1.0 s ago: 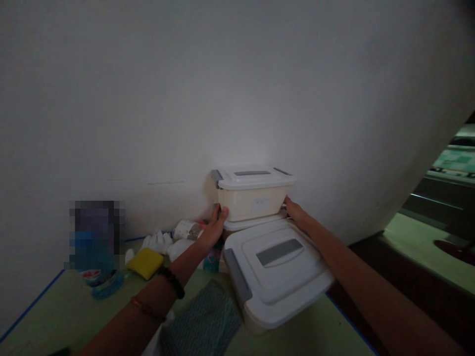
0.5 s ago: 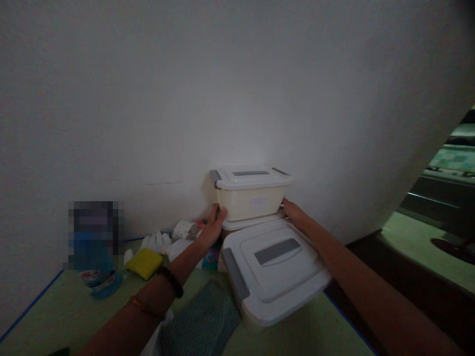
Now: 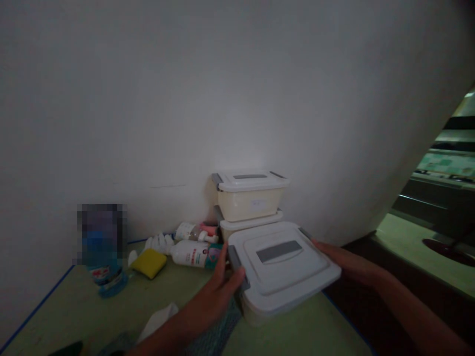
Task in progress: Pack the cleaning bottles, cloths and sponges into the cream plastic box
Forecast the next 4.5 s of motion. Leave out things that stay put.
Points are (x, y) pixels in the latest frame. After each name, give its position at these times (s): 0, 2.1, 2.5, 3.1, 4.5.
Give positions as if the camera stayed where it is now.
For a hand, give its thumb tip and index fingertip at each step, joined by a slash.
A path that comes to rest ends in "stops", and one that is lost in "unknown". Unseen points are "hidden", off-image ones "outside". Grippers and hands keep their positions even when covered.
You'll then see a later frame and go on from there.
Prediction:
cream plastic box with white lid: (250, 196) (279, 149) (294, 182) (302, 176) (271, 160)
cream plastic box with white lid: (247, 224) (271, 206) (289, 252) (293, 243) (264, 204)
cream plastic box with white lid: (281, 270) (275, 272) (275, 272) (295, 288) (260, 237)
right hand: (311, 237)/(299, 243) (326, 141)/(295, 155) (350, 175)/(316, 178) (329, 223)/(310, 218) (287, 206)/(287, 206)

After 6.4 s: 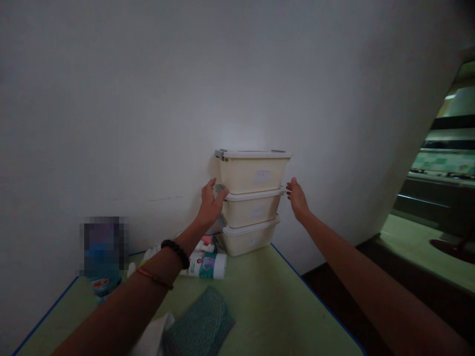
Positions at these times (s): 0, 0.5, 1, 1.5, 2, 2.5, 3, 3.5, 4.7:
cream plastic box with white lid: (253, 171) (253, 171) (250, 168) (204, 179) (164, 207) (157, 223) (165, 225) (167, 226) (164, 250)
left hand: (225, 190)/(216, 179) (239, 182)/(221, 170) unknown
right hand: (285, 184)/(286, 180) (278, 171)/(278, 167) (285, 157)/(269, 161) (259, 163)/(239, 160) (223, 190)/(209, 184) (210, 207)/(200, 201) (222, 201)/(213, 203) (221, 201)/(213, 202) (220, 215)/(221, 219)

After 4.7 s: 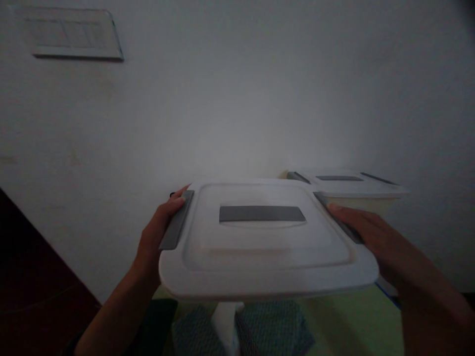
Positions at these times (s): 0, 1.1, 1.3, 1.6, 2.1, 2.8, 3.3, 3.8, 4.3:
cream plastic box with white lid: (266, 242) (255, 292) (251, 296) (252, 294) (243, 296) (245, 296) (245, 296) (246, 296) (254, 297)
left hand: (182, 198)/(196, 184) (206, 246)/(215, 232) (212, 246)/(221, 247) (212, 245)/(216, 238) (232, 246)/(229, 235) (231, 247)/(228, 234) (231, 247)/(229, 234) (231, 247)/(229, 234) (226, 247)/(225, 235)
right hand: (324, 210)/(313, 213) (286, 238)/(282, 241) (280, 239)/(276, 246) (277, 239)/(276, 243) (279, 243)/(274, 242) (281, 243)/(274, 240) (285, 241)/(274, 238) unknown

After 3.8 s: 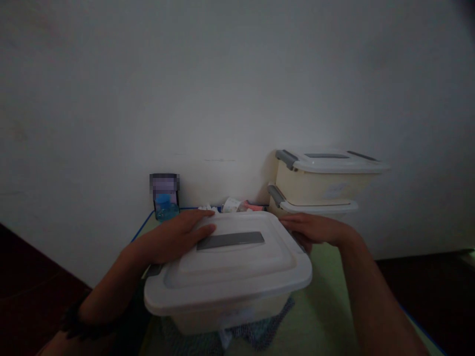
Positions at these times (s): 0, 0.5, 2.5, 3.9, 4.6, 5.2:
cream plastic box with white lid: (229, 271) (237, 271) (239, 271) (233, 272) stops

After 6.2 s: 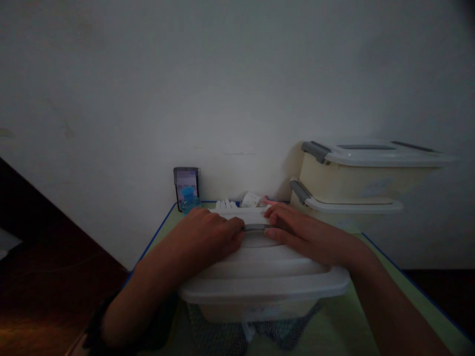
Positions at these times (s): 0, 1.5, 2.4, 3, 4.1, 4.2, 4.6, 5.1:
left hand: (238, 233)/(234, 236) (236, 228)/(235, 229) (236, 228)/(236, 229) (240, 228)/(237, 226) stops

